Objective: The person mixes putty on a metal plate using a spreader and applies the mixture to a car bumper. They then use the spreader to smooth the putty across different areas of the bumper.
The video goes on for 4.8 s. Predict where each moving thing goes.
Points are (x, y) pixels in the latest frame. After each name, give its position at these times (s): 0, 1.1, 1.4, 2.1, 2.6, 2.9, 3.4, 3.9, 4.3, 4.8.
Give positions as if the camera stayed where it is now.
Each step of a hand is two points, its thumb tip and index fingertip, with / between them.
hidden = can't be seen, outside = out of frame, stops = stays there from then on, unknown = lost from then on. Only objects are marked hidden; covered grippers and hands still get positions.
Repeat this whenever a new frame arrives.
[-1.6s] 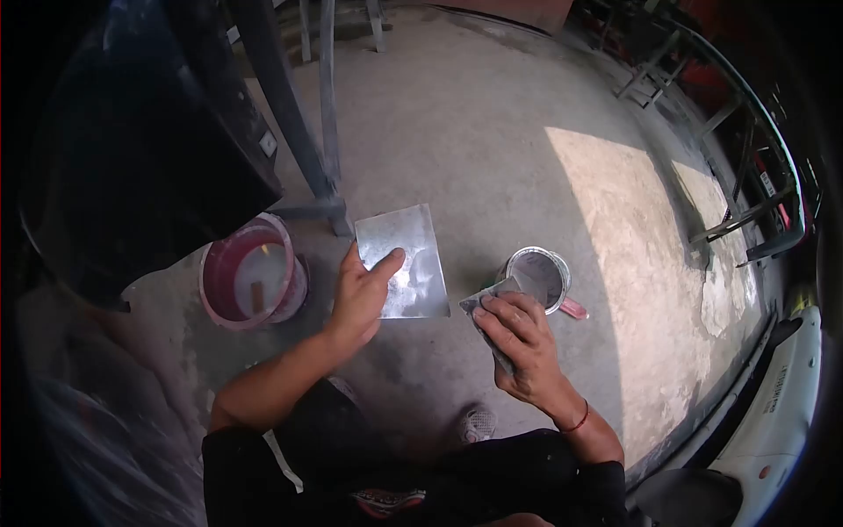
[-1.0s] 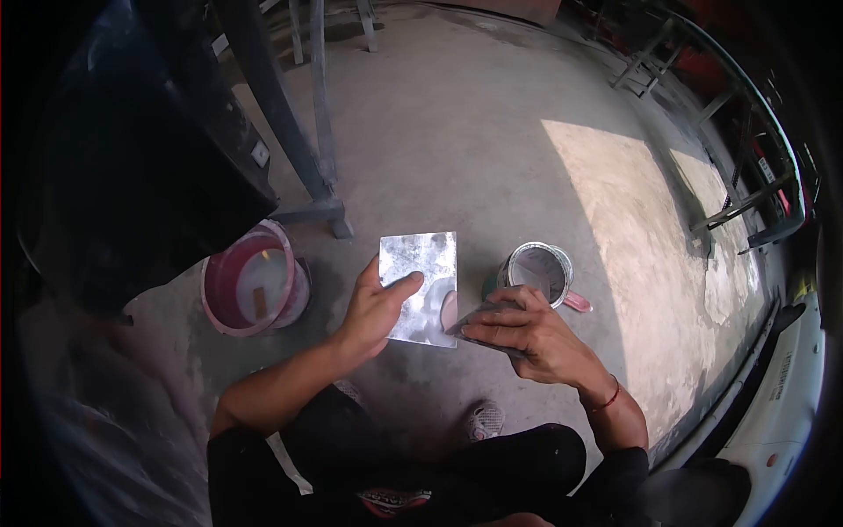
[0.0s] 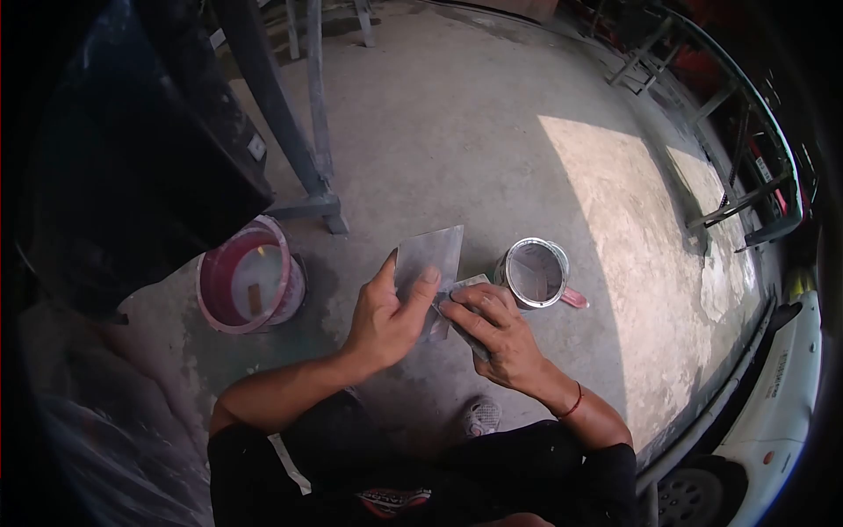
square metal mixing plate: (427, 274) (428, 284) (411, 277) (415, 269) (425, 284) (426, 285) (421, 278) (391, 247) (412, 274) (419, 274)
metal putty spreader: (466, 310) (469, 331) (516, 294) (486, 337) (486, 313) (482, 306) (524, 288) (491, 303) (501, 298) (490, 325)
left hand: (434, 274)/(427, 257) (425, 266)/(426, 246) (408, 258)/(413, 240) (413, 254)/(409, 237) (428, 277)/(423, 252) (420, 273)/(416, 250) (404, 261)/(410, 245) (381, 252)/(362, 222) (394, 266)/(395, 233) (411, 271)/(407, 239)
right hand: (478, 344)/(445, 304) (461, 355)/(459, 344) (512, 309)/(496, 271) (484, 368)/(472, 361) (496, 352)/(466, 317) (491, 361)/(466, 321) (502, 329)/(490, 294) (480, 346)/(458, 318) (487, 338)/(467, 308) (477, 358)/(456, 331)

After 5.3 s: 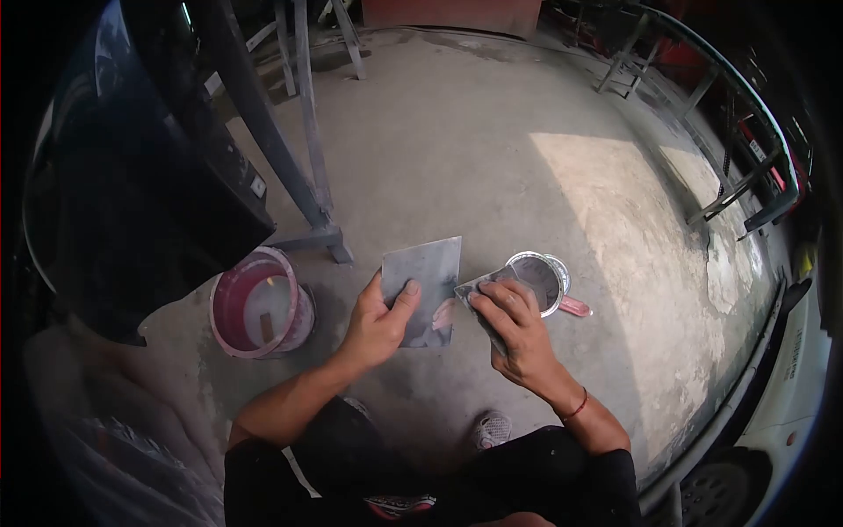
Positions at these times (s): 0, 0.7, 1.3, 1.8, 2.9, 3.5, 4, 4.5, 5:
square metal mixing plate: (421, 292) (417, 290) (507, 159) hidden hidden hidden hidden hidden hidden
metal putty spreader: (487, 299) (527, 278) (528, 71) hidden hidden hidden hidden hidden hidden
left hand: (410, 279)/(413, 265) (415, 286)/(412, 267) (536, 165)/(518, 171) unknown
right hand: (495, 338)/(475, 294) (534, 292)/(524, 260) (562, 219)/(515, 97) unknown

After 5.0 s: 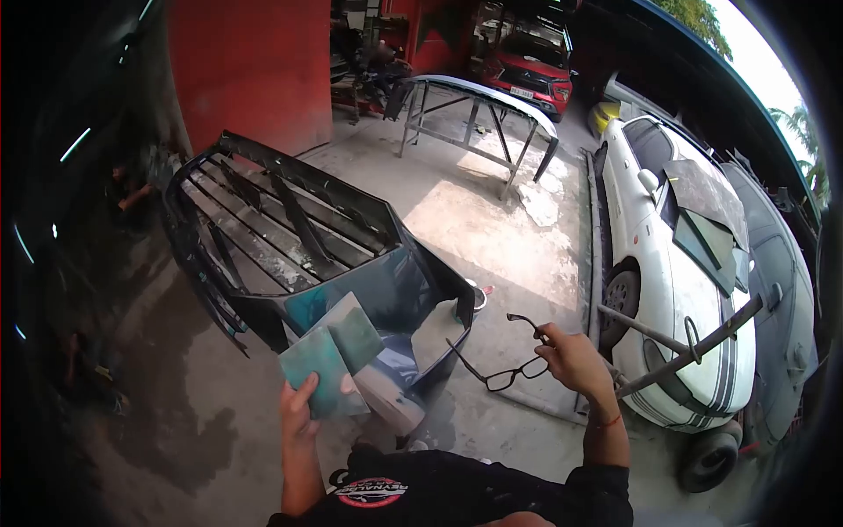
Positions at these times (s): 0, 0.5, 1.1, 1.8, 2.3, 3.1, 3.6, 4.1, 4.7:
square metal mixing plate: (321, 377) (346, 374) (352, 393) (376, 411) (374, 382) (321, 327) (279, 304) (270, 285) (270, 288)
metal putty spreader: (352, 332) (375, 335) (385, 355) (399, 366) (409, 343) (378, 323) (387, 334) (357, 282) (373, 298)
black-framed eyeglasses: (514, 372) (504, 349) (520, 479) hidden hidden hidden hidden hidden hidden
left hand: (311, 375)/(310, 356) (339, 374)/(337, 355) (345, 391)/(347, 374) (370, 408)/(375, 390) (365, 375)/(378, 363) (318, 323)/(316, 315) (273, 303)/(268, 298) (261, 282)/(258, 276) (263, 285)/(260, 279)
right hand: (538, 352)/(539, 340) (545, 342)/(551, 321) (590, 459)/(615, 430) (576, 374)/(562, 313) (423, 336)/(409, 332) (381, 353)/(355, 338) (398, 366)/(363, 341) (360, 304)/(335, 287) (378, 321)/(352, 312)

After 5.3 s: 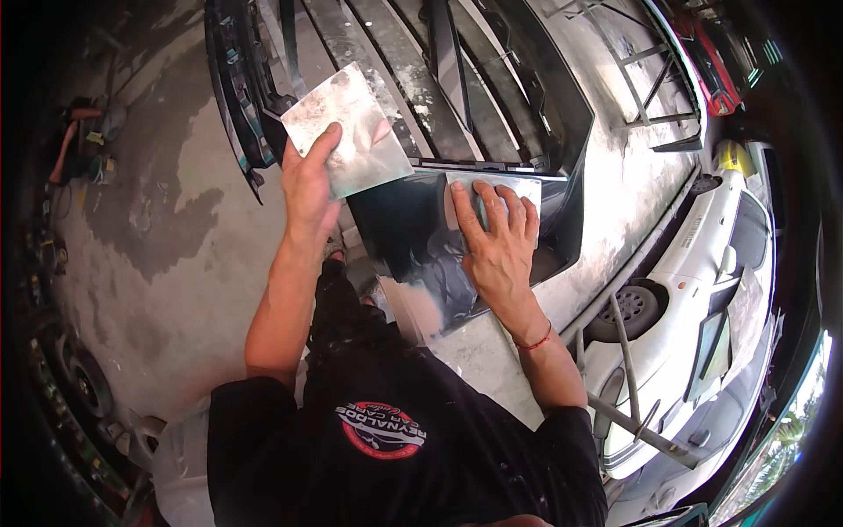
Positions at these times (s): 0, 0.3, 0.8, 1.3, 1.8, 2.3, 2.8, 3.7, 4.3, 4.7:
metal putty spreader: (493, 202) (488, 215) (512, 246) (518, 207) (500, 238) (501, 215) (476, 237) (537, 211) (521, 218) (539, 217)
right hand: (479, 237)/(458, 189) (475, 249)/(450, 209) (500, 282)/(483, 241) (504, 234)/(495, 193) (487, 262)/(475, 236) (480, 252)/(475, 195) (460, 263)/(445, 229) (520, 230)/(522, 198) (509, 240)/(506, 206) (527, 237)/(526, 202)

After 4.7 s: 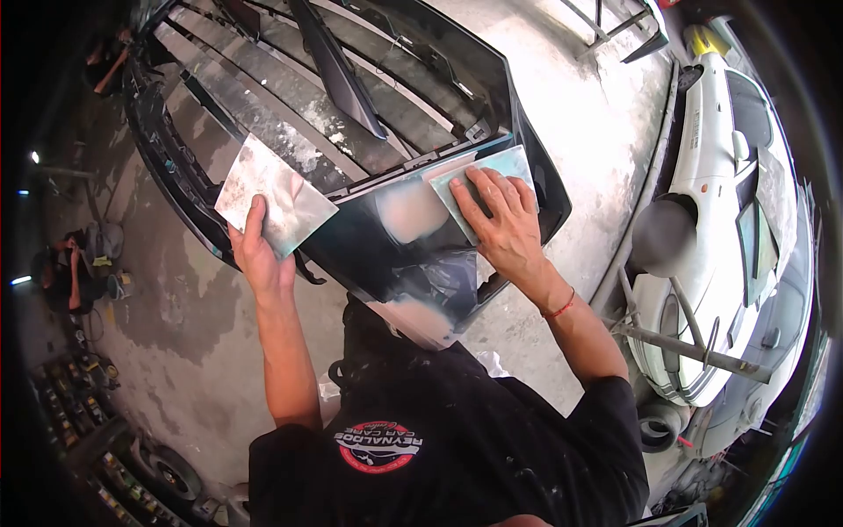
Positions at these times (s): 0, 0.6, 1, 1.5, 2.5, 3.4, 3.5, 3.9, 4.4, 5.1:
square metal mixing plate: (271, 195) (272, 196) (272, 196) (271, 197) (271, 198) (273, 197) (273, 198) (272, 198) (352, 257) (252, 253)
metal putty spreader: (482, 191) (480, 226) (492, 205) (470, 190) (455, 191) (482, 223) (439, 250) (443, 273) (533, 293) (576, 299)
left hand: (257, 198)/(246, 179) (256, 199)/(245, 182) (256, 198)/(246, 182) (254, 198)/(245, 180) (256, 198)/(246, 181) (258, 198)/(247, 177) (257, 198)/(246, 177) (258, 198)/(248, 178) (338, 255)/(331, 216) (234, 258)/(227, 225)
right hand: (480, 217)/(459, 183) (480, 253)/(458, 223) (488, 239)/(468, 196) (474, 226)/(445, 186) (456, 215)/(424, 186) (475, 239)/(491, 202) (445, 269)/(449, 227) (449, 304)/(438, 257) (539, 309)/(547, 272) (564, 301)/(586, 275)

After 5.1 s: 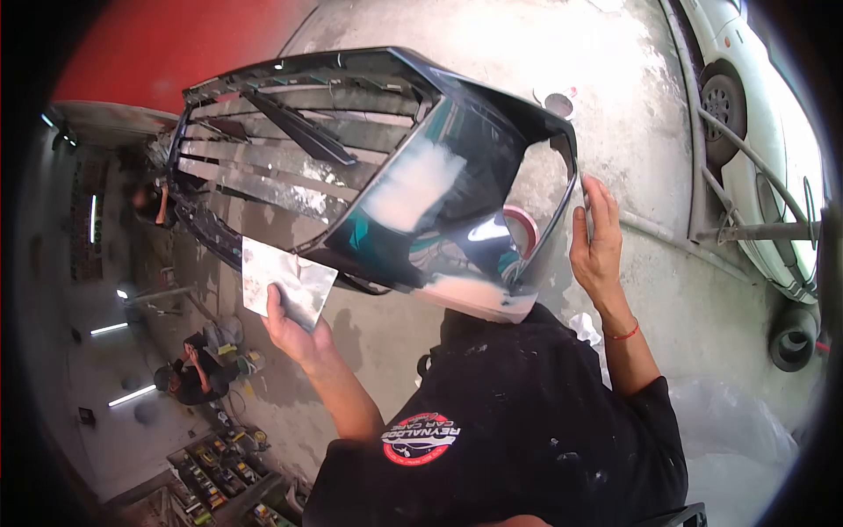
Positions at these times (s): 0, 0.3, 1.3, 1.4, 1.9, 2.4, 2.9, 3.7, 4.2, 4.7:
square metal mixing plate: (285, 282) (338, 286) (336, 251) (301, 216) (319, 189) stops
metal putty spreader: (586, 211) (580, 238) (417, 357) (451, 360) (457, 303) (443, 315) (451, 293) (457, 298) (445, 317) (452, 299)
left hand: (270, 288)/(263, 270) (322, 286)/(313, 270) (317, 251)/(317, 226) (291, 216)/(290, 193) (300, 185)/(304, 165) (305, 184)/(308, 164) stops
right hand: (577, 219)/(579, 180) (579, 236)/(577, 205) (411, 386)/(394, 354) (449, 381)/(447, 347) (450, 335)/(439, 289) (428, 339)/(426, 301) (444, 321)/(439, 281) (443, 326)/(440, 285) (421, 338)/(427, 303) (436, 325)/(433, 287)

